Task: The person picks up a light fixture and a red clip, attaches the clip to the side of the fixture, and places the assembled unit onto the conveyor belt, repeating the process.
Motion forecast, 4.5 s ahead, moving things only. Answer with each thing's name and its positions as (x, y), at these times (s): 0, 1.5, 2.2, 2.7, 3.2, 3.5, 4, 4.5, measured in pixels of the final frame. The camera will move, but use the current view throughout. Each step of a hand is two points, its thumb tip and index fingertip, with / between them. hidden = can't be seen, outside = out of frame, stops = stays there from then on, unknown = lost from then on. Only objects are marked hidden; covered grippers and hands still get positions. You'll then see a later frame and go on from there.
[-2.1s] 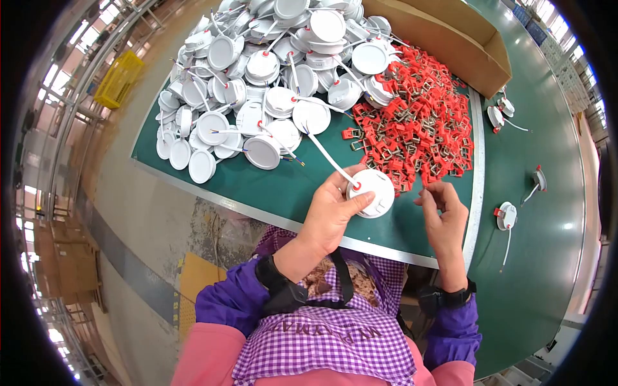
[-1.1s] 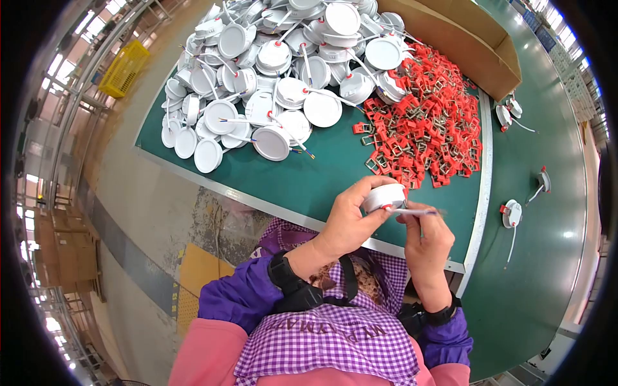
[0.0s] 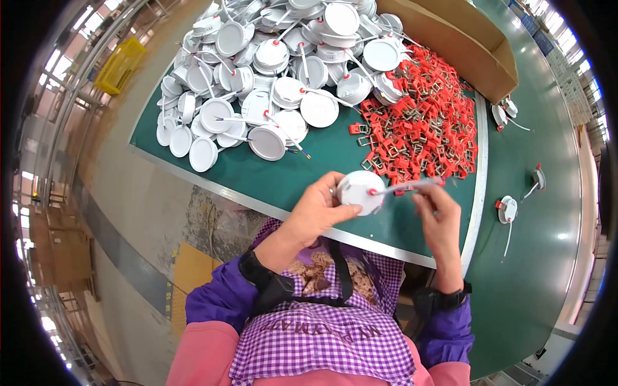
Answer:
white round light fixture: (362, 192) (381, 203) (365, 212) (392, 226) (502, 191) stops
white round light fixture: (267, 143) (267, 143) (267, 143) (267, 143) (273, 144) (285, 166) (321, 186) (343, 201)
red spring clip: (423, 187) (404, 196) (409, 200) (424, 209) hidden hidden hidden hidden
left hand: (362, 210)/(360, 184) (388, 214)/(388, 191) (387, 223)/(391, 203) (391, 237)/(394, 205) (286, 157)/(269, 122) (296, 177)/(273, 141) (300, 175)/(326, 155) (346, 207)/(345, 183)
right hand: (411, 201)/(410, 190) (405, 211)/(408, 204) (407, 218)/(417, 203) (427, 226)/(429, 205) (477, 212)/(482, 206) (392, 205)/(402, 200) (394, 205)/(400, 207) (382, 205)/(386, 204)

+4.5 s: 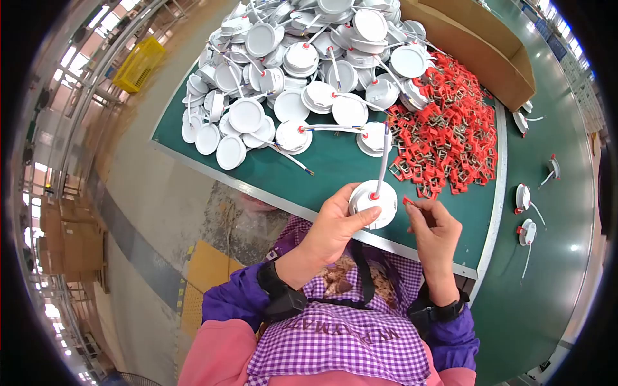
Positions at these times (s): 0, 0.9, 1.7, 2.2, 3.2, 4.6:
white round light fixture: (373, 204) (387, 204) (375, 203) (384, 206) (404, 214) (524, 228)
red spring clip: (409, 203) (407, 199) (388, 220) (375, 232) hidden hidden
red spring clip: hidden hidden (426, 190) (440, 202) (419, 209) hidden
left hand: (376, 209)/(374, 186) (391, 216)/(391, 192) (372, 217)/(370, 194) (383, 210)/(386, 190) (407, 226)/(409, 207) (360, 133)/(357, 138)
right hand: (409, 208)/(412, 208) (404, 214)/(410, 209) (422, 195)/(431, 195) (444, 208)/(447, 206) (423, 225)/(424, 218) (531, 237)/(534, 230)

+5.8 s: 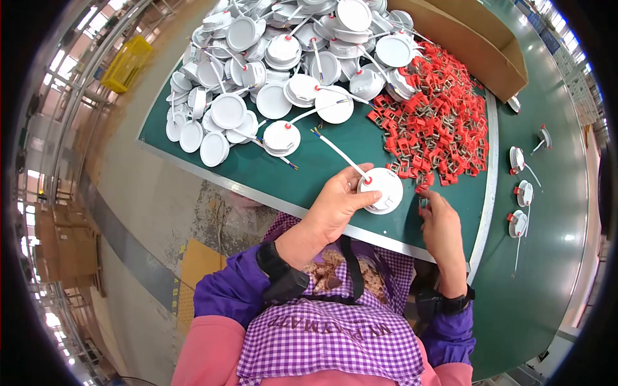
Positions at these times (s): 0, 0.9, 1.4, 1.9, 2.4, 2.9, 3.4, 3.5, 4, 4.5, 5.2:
white round light fixture: (380, 190) (388, 204) (391, 203) (383, 220) (370, 202) (372, 201) (383, 203) (387, 205) (393, 203) (398, 203) (403, 212)
red spring clip: (422, 193) (407, 199) (409, 197) (405, 211) (389, 218) (369, 226) hidden hidden hidden hidden hidden
red spring clip: hidden hidden hidden hidden (430, 182) (428, 191) (426, 194) (413, 201) (413, 198) (417, 193) (427, 201)
left hand: (379, 193)/(373, 169) (390, 212)/(387, 188) (389, 213)/(393, 186) (386, 231)/(392, 205) (362, 216)/(366, 190) (363, 197)/(370, 184) (387, 219)/(388, 199) (391, 220)/(390, 201) (397, 218)/(391, 198) (402, 218)/(395, 197) (406, 228)/(405, 206)
right hand: (424, 212)/(425, 192) (409, 210)/(413, 204) (410, 213)/(413, 207) (397, 228)/(405, 205) (424, 192)/(433, 179) (421, 203)/(429, 196) (428, 201)/(429, 196) (420, 206)/(424, 198) (419, 213)/(423, 205) (423, 211)/(425, 199) (428, 218)/(434, 203)

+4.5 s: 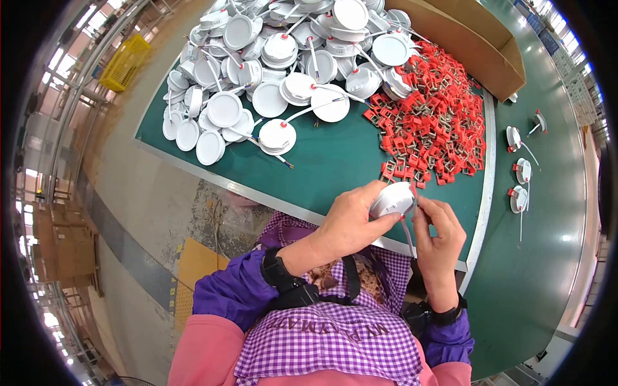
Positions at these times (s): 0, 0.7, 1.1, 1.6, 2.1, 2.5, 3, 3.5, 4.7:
white round light fixture: (393, 201) (392, 213) (391, 224) (518, 231) (514, 211) stops
white round light fixture: (277, 136) (277, 136) (277, 136) (279, 136) (318, 163) (359, 189) (366, 187) (371, 189) (352, 210)
red spring clip: (413, 192) (423, 200) (426, 207) hidden hidden hidden hidden hidden hidden
red spring clip: hidden hidden hidden hidden (410, 180) (408, 181) (403, 184) (392, 181) (375, 203)
left hand: (398, 216)/(391, 195) (402, 227)/(401, 204) (405, 239)/(409, 220) (280, 126)/(277, 114) (316, 141)/(315, 133) (352, 182)/(356, 167) (364, 192)/(361, 173) (371, 199)/(370, 181) (357, 224)/(360, 202)
right hand: (419, 210)/(421, 198) (424, 217)/(431, 202) (425, 225)/(428, 201) (527, 229)/(535, 224) (405, 185)/(414, 185) (405, 186)/(415, 185) (407, 183)/(412, 182) (393, 199)/(395, 191) (370, 216)/(377, 200)

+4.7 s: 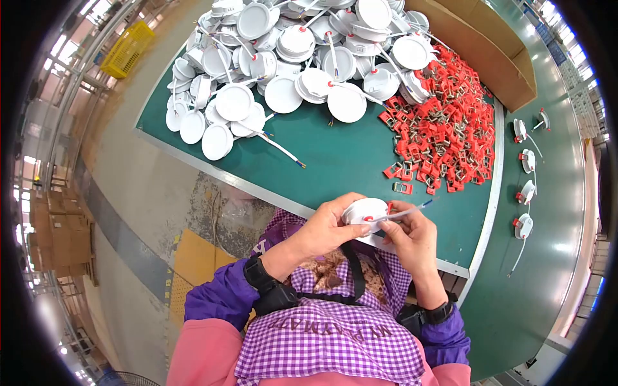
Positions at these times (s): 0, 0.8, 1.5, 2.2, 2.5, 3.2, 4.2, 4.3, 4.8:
white round light fixture: (365, 215) (338, 200) (375, 210) (382, 215) (389, 225) (502, 224) (526, 251) stops
white round light fixture: (314, 85) (314, 85) (314, 85) (314, 85) (314, 85) (314, 84) (352, 142) (346, 146) (372, 188)
red spring clip: (402, 187) (404, 189) (401, 201) (403, 203) (412, 208) hidden hidden hidden hidden
red spring clip: hidden hidden hidden hidden hidden hidden (413, 164) (418, 170) (427, 185)
left hand: (370, 229)/(374, 207) (340, 202)/(341, 179) (384, 222)/(383, 199) (387, 225)/(385, 203) (393, 234)/(394, 211) (360, 131)/(365, 103) (364, 160)/(343, 127) (363, 163)/(336, 133) (375, 185)/(373, 170)
right hand: (382, 221)/(389, 205) (401, 194)/(408, 191) (410, 210)/(411, 202) (406, 220)/(406, 213) (412, 226)/(423, 202) (513, 228)/(515, 218) (416, 176)/(413, 170) (420, 174)/(420, 171) (431, 183)/(425, 183)

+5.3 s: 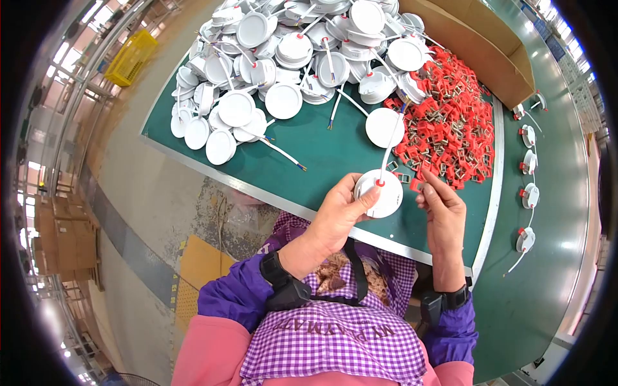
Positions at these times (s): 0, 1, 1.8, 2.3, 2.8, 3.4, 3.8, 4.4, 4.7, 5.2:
white round light fixture: (379, 193) (381, 187) (366, 208) (358, 210) (339, 187) (373, 197) (381, 196) (397, 212) (432, 218) (521, 235)
red spring clip: (417, 185) (403, 184) (390, 201) (382, 208) hidden hidden hidden hidden hidden hidden
red spring clip: (402, 178) (402, 178) (402, 178) (402, 178) (399, 183) (398, 194) (402, 192) (423, 205) (451, 206) hidden
left hand: (378, 186)/(375, 181) (386, 194)/(380, 176) (369, 217)/(368, 195) (361, 219)/(363, 199) (335, 192)/(338, 170) (378, 211)/(377, 193) (383, 211)/(384, 190) (398, 231)/(403, 210) (422, 230)/(429, 203) (374, 136)/(403, 119)
right hand: (428, 185)/(425, 172) (406, 201)/(409, 194) (384, 217)/(391, 197) (386, 214)/(388, 198) (405, 190)/(412, 185) (405, 203)/(407, 194) (402, 207)/(406, 201) (417, 222)/(425, 196) (451, 219)/(453, 199) (524, 226)/(530, 220)

